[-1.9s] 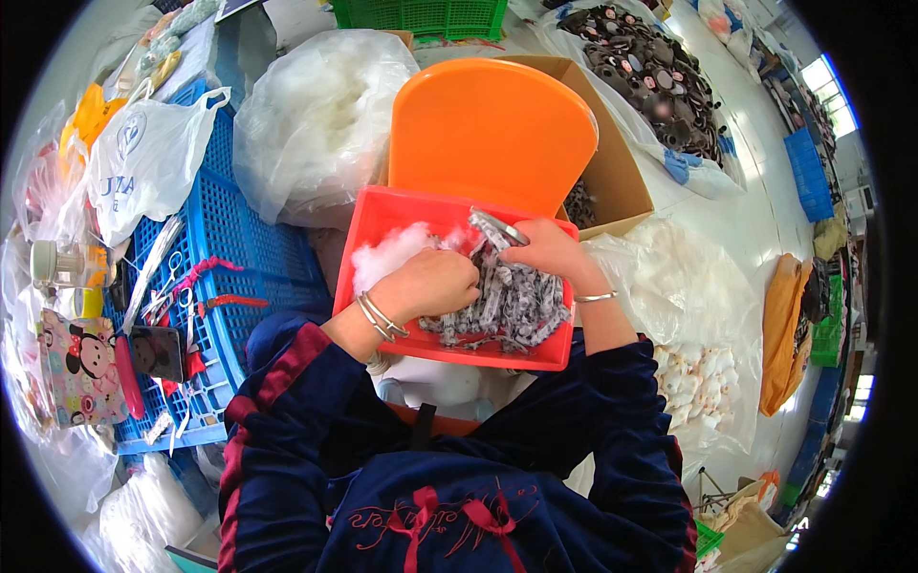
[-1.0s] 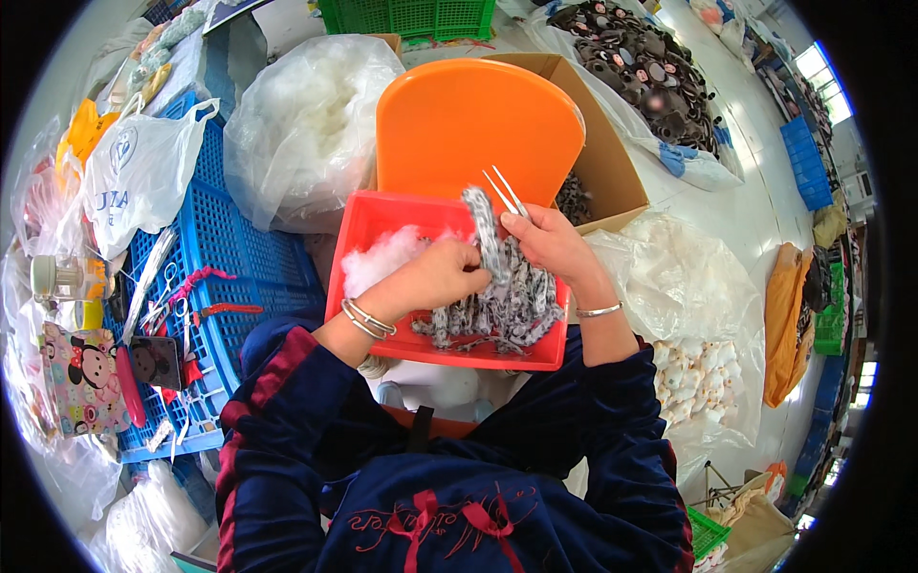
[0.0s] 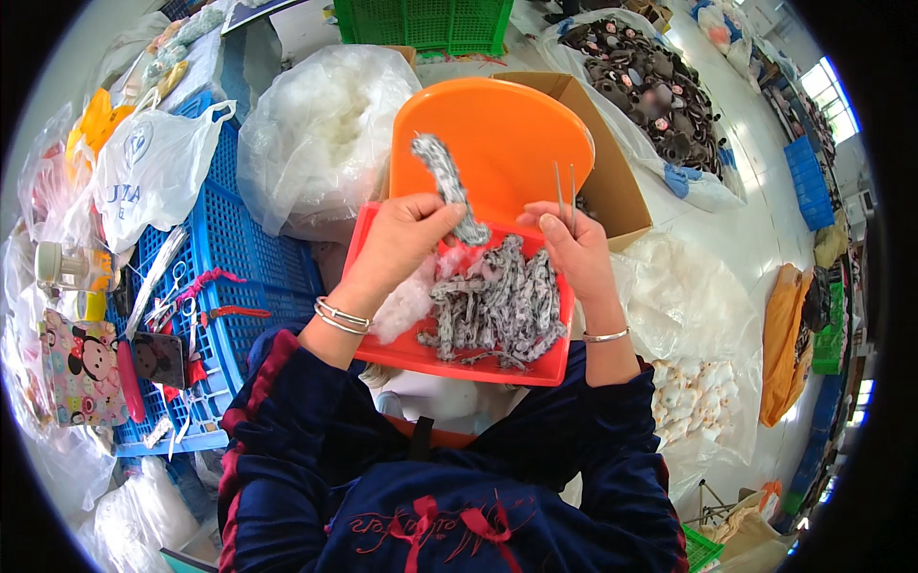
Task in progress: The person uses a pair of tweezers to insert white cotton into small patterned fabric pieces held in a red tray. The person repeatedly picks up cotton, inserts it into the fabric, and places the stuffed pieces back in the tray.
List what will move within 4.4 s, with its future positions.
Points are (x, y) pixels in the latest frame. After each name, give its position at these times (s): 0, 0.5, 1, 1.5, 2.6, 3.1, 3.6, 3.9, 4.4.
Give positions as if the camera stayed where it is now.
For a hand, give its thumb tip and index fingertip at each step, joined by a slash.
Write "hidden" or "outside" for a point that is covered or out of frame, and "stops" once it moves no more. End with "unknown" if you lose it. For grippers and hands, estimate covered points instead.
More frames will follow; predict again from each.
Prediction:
metal tweezers: (567, 205) (517, 227) (513, 239) (514, 239) (516, 249) (517, 249) (511, 246) (514, 247) (513, 254)
grey patterned fabric piece: (449, 185) (462, 202) (436, 184) (439, 185) (457, 207) (449, 195) (449, 192) (453, 189) (456, 214)
left hand: (461, 208)/(459, 226) (482, 237)/(484, 247) (465, 210)/(473, 214) (464, 209)/(475, 214) (473, 226)/(465, 246) (467, 236)/(460, 246) (467, 237)/(460, 245) (468, 236)/(464, 244) (471, 236)/(459, 253)
right hand: (534, 223)/(525, 216) (499, 248)/(496, 248) (524, 251)/(527, 249) (526, 250)/(530, 249) (530, 260)/(536, 260) stops

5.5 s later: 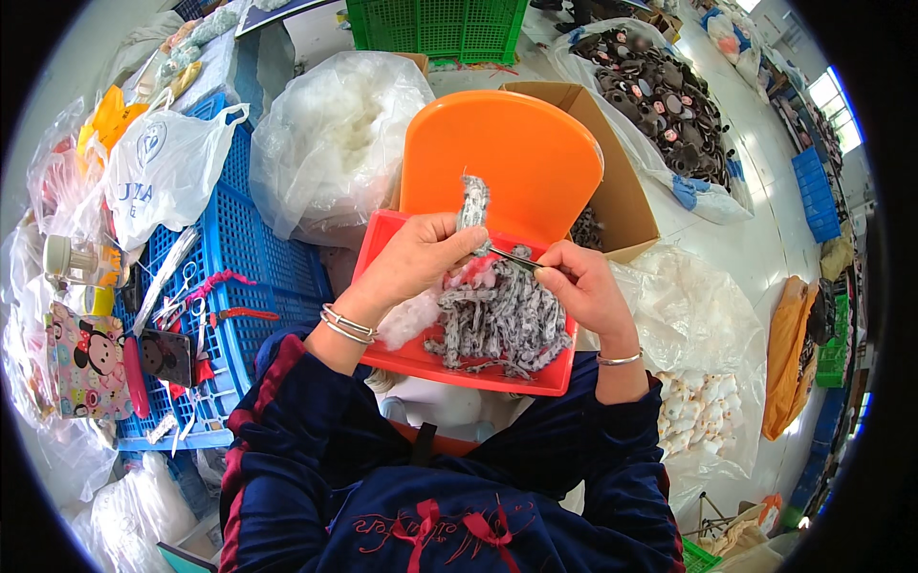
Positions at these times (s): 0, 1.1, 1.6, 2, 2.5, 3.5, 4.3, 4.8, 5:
metal tweezers: (522, 261) (525, 260) (525, 259) (524, 261) (512, 252) (493, 243) (488, 234) (420, 324) (428, 326)
grey patterned fabric piece: (473, 211) (471, 203) (473, 195) (473, 226) (458, 193) (449, 179) (396, 151) (427, 189) (452, 254)
left hand: (480, 231)/(474, 257) (478, 242)/(486, 249) (477, 244)/(478, 253) (483, 243)/(475, 261) (489, 233)/(494, 243) (463, 210)/(464, 232) (432, 177)/(433, 191) (434, 229)/(419, 240) (443, 282)/(425, 281)
right hand: (539, 273)/(545, 274) (541, 272)/(548, 272) (543, 271)/(549, 271) (540, 273)/(547, 273) (518, 264)/(520, 269) (501, 256)/(500, 262) (494, 252)/(497, 254) (434, 329)/(428, 318) (439, 334)/(429, 322)

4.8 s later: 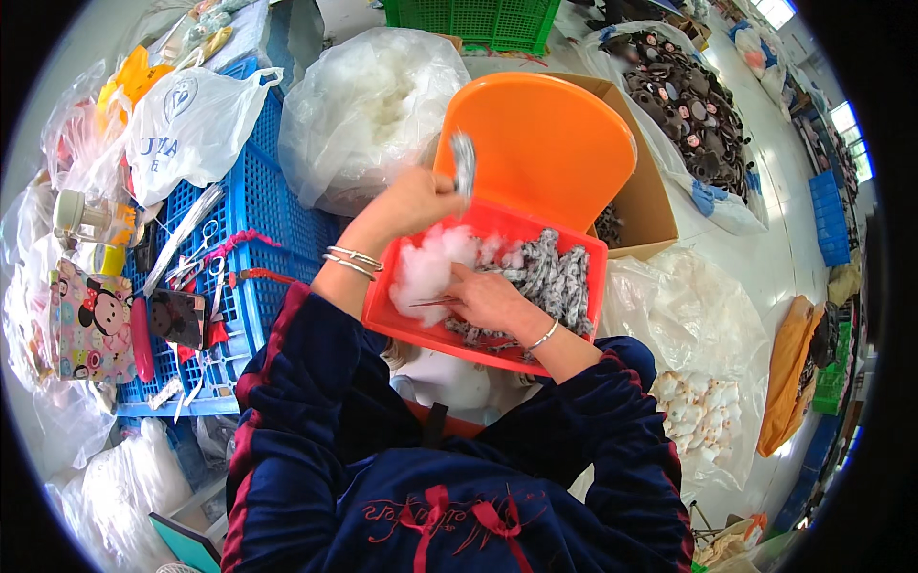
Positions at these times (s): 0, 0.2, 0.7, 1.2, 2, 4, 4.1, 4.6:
metal tweezers: (442, 301) (449, 303) (460, 313) (497, 277) (575, 194) (570, 226) (548, 221) (547, 228)
grey patterned fabric piece: (463, 165) (479, 233) (472, 193) (502, 192) (518, 192) (463, 161) stops
tuft of white cotton: hidden hidden (469, 239) (508, 241) (530, 230) (516, 215) (519, 224) (521, 216)
left hand: (468, 205)/(450, 214) (468, 260)/(450, 258) (459, 231)/(442, 237) (488, 240)/(472, 245) (503, 239)/(480, 245) (494, 185)/(491, 204) stops
right hand: (456, 306)/(450, 295) (460, 312)/(450, 300) (466, 320)/(464, 311) (542, 235)/(529, 214) (577, 217)/(566, 221) (574, 241)/(580, 234) (563, 241)/(571, 230) (557, 239)/(564, 238)

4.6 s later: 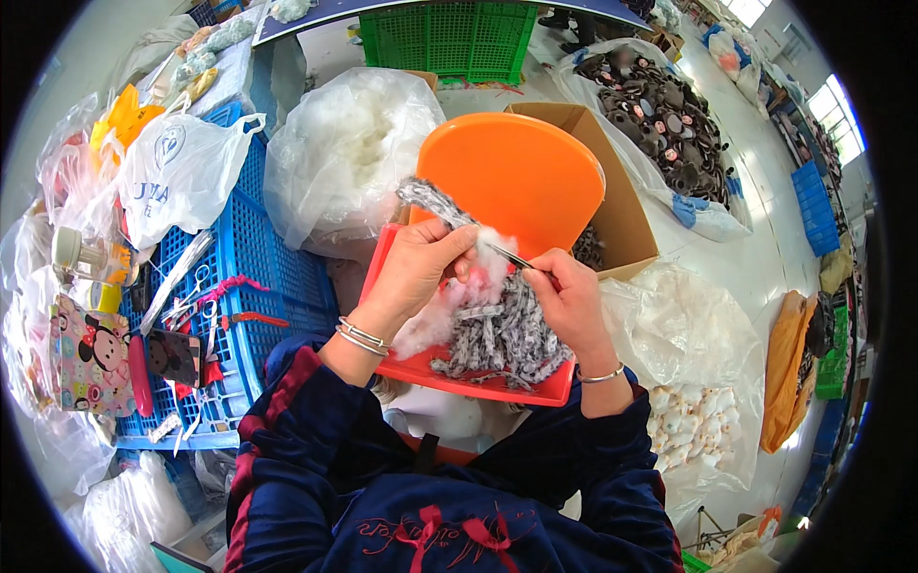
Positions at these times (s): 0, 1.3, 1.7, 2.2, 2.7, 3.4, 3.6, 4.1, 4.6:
metal tweezers: (519, 262) (528, 274) (546, 259) (567, 241) (559, 238) (585, 221) (610, 217) (594, 226) (546, 244)
grey patterned fabric piece: (438, 203) (489, 258) (487, 251) (481, 235) (523, 271) (529, 264) (542, 260) (559, 248) (533, 253)
tuft of white cotton: (492, 254) (511, 272) (505, 275) (473, 280) (494, 316) hidden hidden hidden hidden
left hand: (470, 229)/(467, 249) (483, 255)/(484, 254) (499, 265)/(500, 269) (482, 247)/(494, 256) (515, 272)/(511, 305) (516, 287)/(521, 310) (515, 290)/(514, 314) (512, 283)/(510, 308) (511, 292)/(505, 296)
right hand: (529, 272)/(536, 271) (526, 284)/(531, 279) (507, 281)/(508, 281) (541, 265)/(541, 272) (534, 255)/(528, 260) (559, 240)/(555, 243) (580, 231)/(575, 234) (553, 242)/(549, 249) (521, 272)/(518, 275)

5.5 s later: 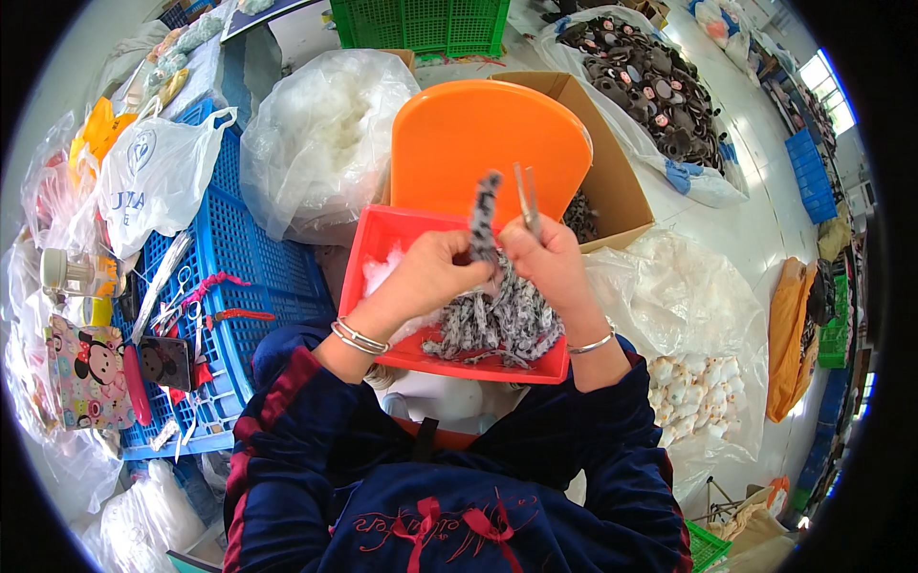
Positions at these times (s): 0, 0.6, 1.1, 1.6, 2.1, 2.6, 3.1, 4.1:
metal tweezers: (529, 205) (521, 207) (509, 236) (512, 242) (520, 234) (509, 239) (522, 236) (509, 260)
grey patterned fabric piece: (483, 221) (434, 208) (404, 206) (416, 197) (398, 190) (396, 190) (408, 200) (445, 232)
tuft of white cotton: hidden (501, 249) (477, 221) (473, 233) (472, 221) (468, 221) (481, 216) (481, 255)
left hand: (489, 268)/(492, 263) (478, 240)/(479, 245) (455, 217)/(459, 208) (465, 221)/(469, 223) (451, 210)/(457, 211) (449, 214)/(456, 211) (453, 220)/(460, 212) (476, 249)/(480, 254)
right hand: (505, 235)/(499, 237) (519, 233)/(516, 235) (522, 255)/(523, 252) (527, 254)/(535, 254) (532, 253)/(537, 248) (528, 253)/(535, 251) (538, 249)/(546, 250) (524, 269)/(532, 267)

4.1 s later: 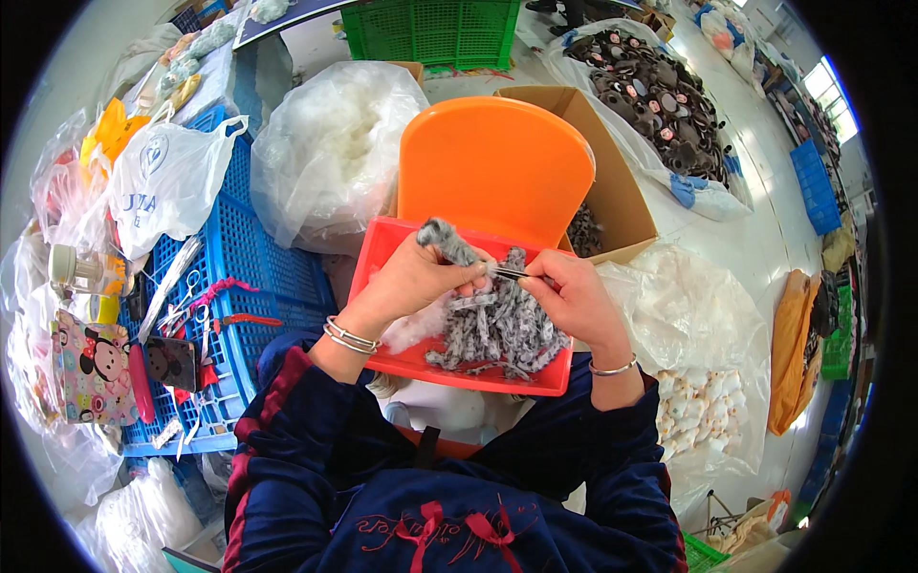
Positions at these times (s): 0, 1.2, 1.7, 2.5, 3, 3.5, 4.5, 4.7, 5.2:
metal tweezers: (514, 274) (517, 261) (513, 270) (519, 253) (517, 256) (516, 261) (564, 235) (715, 185) (518, 225)
grey patterned fabric piece: (452, 245) (424, 211) (449, 230) (424, 207) (424, 208) (433, 214) (537, 275) (681, 190) hidden
tuft of white cotton: (486, 268) (475, 247) hidden hidden hidden hidden hidden hidden hidden
left hand: (482, 262)/(486, 267) (469, 239)/(472, 241) (482, 256)/(484, 262) (470, 235)/(476, 235) (471, 237)/(476, 236) (477, 245)/(481, 247) (510, 319)/(495, 324) (498, 289)/(499, 287) (425, 198)/(427, 200)
right hand: (528, 282)/(536, 281) (534, 273)/(544, 272) (526, 280)/(533, 279) (534, 270)/(540, 265) (534, 271)/(542, 267) (532, 274)/(538, 271) (546, 263)/(546, 265) (684, 179)/(679, 180) (514, 246)/(513, 249)

